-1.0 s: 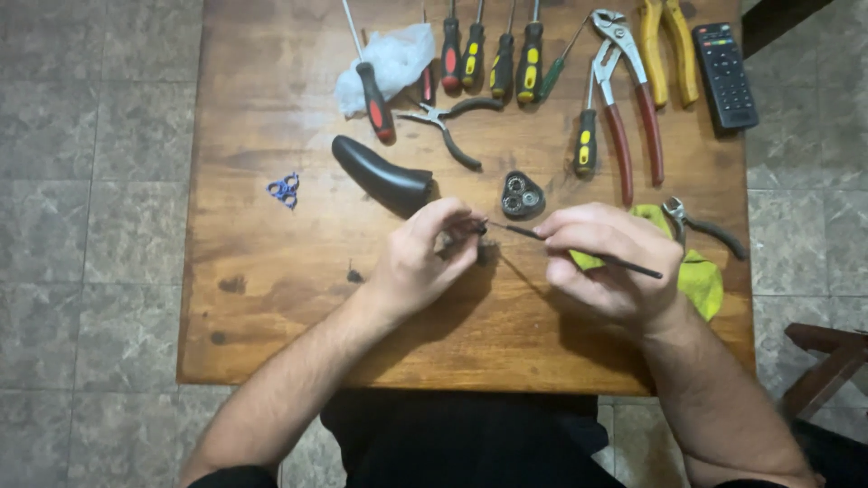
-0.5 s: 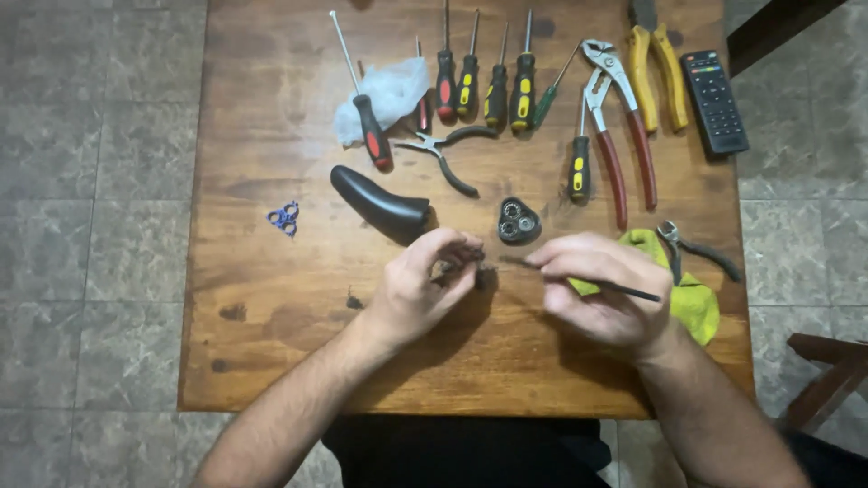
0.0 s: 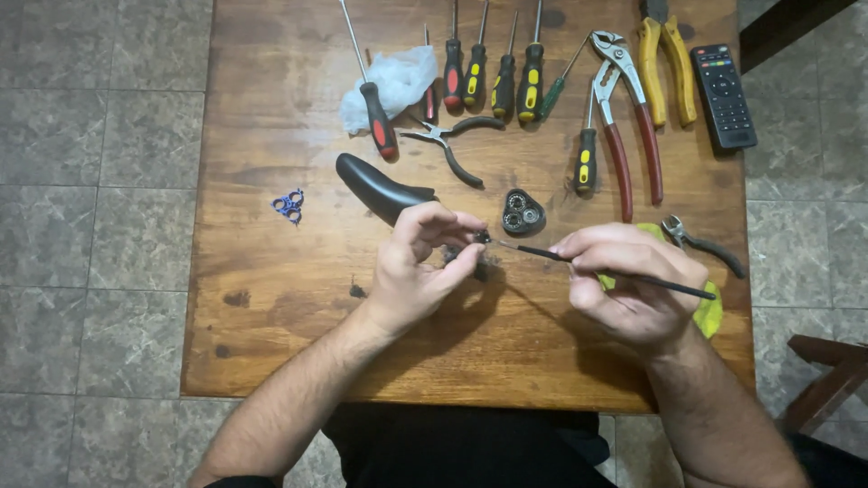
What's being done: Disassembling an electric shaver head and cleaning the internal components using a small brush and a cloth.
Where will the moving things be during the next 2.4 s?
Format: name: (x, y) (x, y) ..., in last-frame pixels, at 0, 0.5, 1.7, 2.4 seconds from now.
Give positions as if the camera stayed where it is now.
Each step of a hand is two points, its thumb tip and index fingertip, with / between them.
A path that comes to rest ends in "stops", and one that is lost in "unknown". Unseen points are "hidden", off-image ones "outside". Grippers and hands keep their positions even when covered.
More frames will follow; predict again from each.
thin black cleaning brush: (604, 268) (625, 287) (613, 291) (610, 292)
left hand: (479, 249)/(452, 213) (484, 263)/(456, 226) (492, 269)/(471, 229) (490, 265)/(465, 224)
right hand: (560, 260)/(572, 270) (593, 312)/(598, 279) (574, 312)/(580, 283) (569, 313)/(576, 281)

